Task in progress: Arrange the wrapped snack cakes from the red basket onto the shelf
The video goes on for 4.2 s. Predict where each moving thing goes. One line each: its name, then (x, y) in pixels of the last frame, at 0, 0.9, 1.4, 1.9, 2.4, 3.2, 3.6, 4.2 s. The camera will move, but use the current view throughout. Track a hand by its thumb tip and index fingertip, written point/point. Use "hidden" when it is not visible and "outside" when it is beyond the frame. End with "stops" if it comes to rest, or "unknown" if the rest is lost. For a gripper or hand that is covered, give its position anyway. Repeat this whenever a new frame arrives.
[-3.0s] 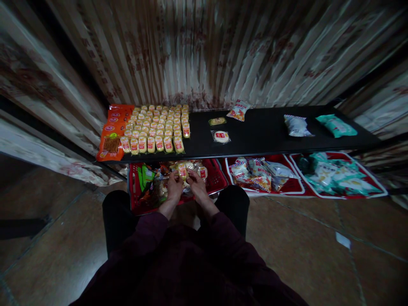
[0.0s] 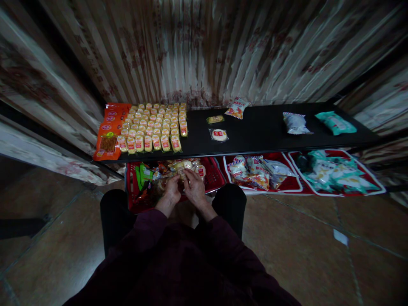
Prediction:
yellow wrapped snack cake with red label: (182, 175) (190, 170) (190, 164) (192, 152) (190, 142) (188, 134) stops
right hand: (186, 180)/(181, 171) (189, 176)/(190, 170) (193, 170)/(195, 163) (194, 158)/(194, 153) (193, 147)/(193, 143) (191, 141)/(190, 137) (190, 141)/(189, 137) (191, 130)/(190, 128)

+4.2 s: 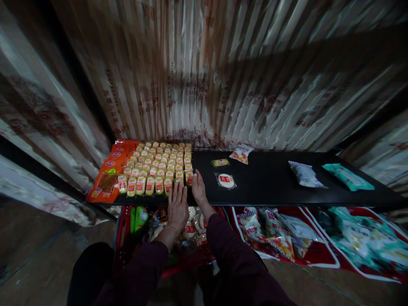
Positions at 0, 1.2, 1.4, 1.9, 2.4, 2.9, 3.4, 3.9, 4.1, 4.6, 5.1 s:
yellow wrapped snack cake with red label: hidden hidden hidden hidden (175, 228) (175, 232) (175, 236) (176, 234) (177, 230) stops
left hand: (183, 202)/(187, 187) (181, 233)/(188, 224) (178, 240)/(184, 230) (175, 240)/(178, 232) (176, 238)/(179, 232) (174, 234)/(173, 232) (171, 240)/(171, 235) (168, 234)/(167, 228) (171, 236)/(169, 229) (170, 228)/(169, 222) (174, 231)/(171, 225)
right hand: (196, 175)/(193, 171) (191, 211)/(185, 208) (186, 220)/(180, 219) (182, 226)/(179, 225) (177, 237)/(174, 237) (180, 233)/(178, 231) (183, 229)/(185, 221) (184, 231)/(188, 228) (184, 234)/(188, 227) (180, 240)/(184, 239) (179, 242)/(182, 233)

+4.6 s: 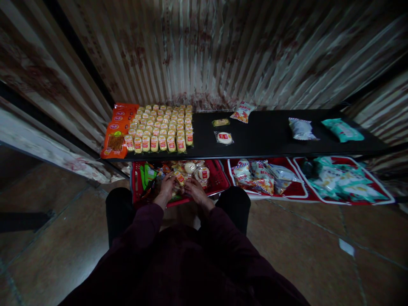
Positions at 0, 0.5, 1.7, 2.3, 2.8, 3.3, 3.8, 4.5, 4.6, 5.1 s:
yellow wrapped snack cake with red label: (180, 178) (182, 177) (179, 173) (179, 178) (179, 181) (181, 180) (184, 176) (192, 169) (193, 167) (195, 153)
left hand: (175, 176)/(174, 172) (180, 177)/(177, 173) (181, 178)/(180, 177) (178, 181)/(176, 178) (178, 180)/(177, 178) (181, 179)/(177, 179) (183, 180)/(180, 177) (189, 175)/(189, 169) (189, 174)/(190, 167) (189, 163)/(192, 155)
right hand: (184, 182)/(187, 182) (184, 183)/(186, 178) (182, 185)/(181, 175) (185, 182)/(182, 175) (183, 181)/(181, 177) (179, 185)/(181, 177) (186, 183)/(186, 176) (194, 176)/(194, 170) (195, 174)/(195, 167) (197, 159)/(197, 154)

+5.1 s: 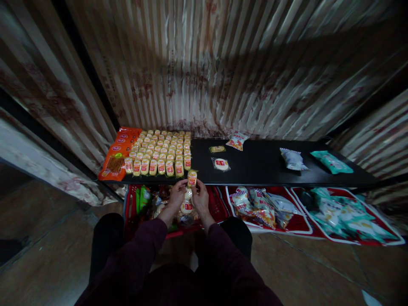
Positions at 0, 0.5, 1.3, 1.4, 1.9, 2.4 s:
yellow wrapped snack cake with red label: (192, 178) (191, 170) (188, 168) stops
right hand: (194, 185)/(194, 180) (193, 176)/(193, 171) stops

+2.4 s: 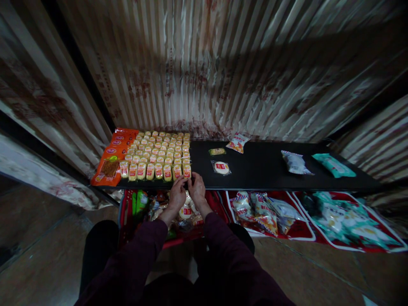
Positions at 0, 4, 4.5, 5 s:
left hand: (182, 189)/(189, 180) (166, 215)/(165, 211) (163, 216)/(164, 216) (163, 218)/(164, 216)
right hand: (190, 179)/(191, 173) (172, 205)/(171, 209) unknown

